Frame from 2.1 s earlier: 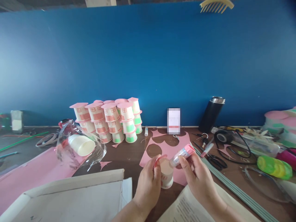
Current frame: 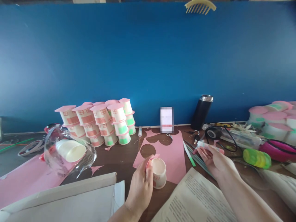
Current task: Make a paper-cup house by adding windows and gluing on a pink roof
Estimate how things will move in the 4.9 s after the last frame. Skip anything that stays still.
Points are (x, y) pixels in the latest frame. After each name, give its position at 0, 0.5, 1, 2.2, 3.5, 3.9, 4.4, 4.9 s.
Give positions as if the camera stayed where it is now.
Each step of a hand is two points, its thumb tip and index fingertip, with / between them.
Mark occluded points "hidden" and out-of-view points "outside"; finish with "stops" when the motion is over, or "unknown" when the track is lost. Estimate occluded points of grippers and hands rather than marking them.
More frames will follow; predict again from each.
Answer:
glue stick with pink end: (210, 148) (211, 138) stops
pink paper roof: (152, 160) (153, 159) (152, 159) hidden (164, 164) (163, 165) (160, 164) (159, 163)
white paper cup: (159, 173) (159, 174) (159, 173) (163, 172) (163, 176) (163, 178) (160, 177) (159, 175)
left hand: (151, 162)/(156, 156) (151, 162)/(156, 155) (151, 163)/(156, 154) (156, 170)/(160, 154) (157, 169)/(163, 167) (155, 172)/(158, 177) (149, 170)/(153, 173) (147, 167)/(152, 170)
right hand: (203, 143)/(209, 146) (184, 149)/(182, 149) (161, 187)/(159, 161) (160, 179)/(156, 163) (160, 180)/(158, 166) (158, 179)/(160, 163) (159, 179)/(161, 162) (158, 176)/(162, 167)

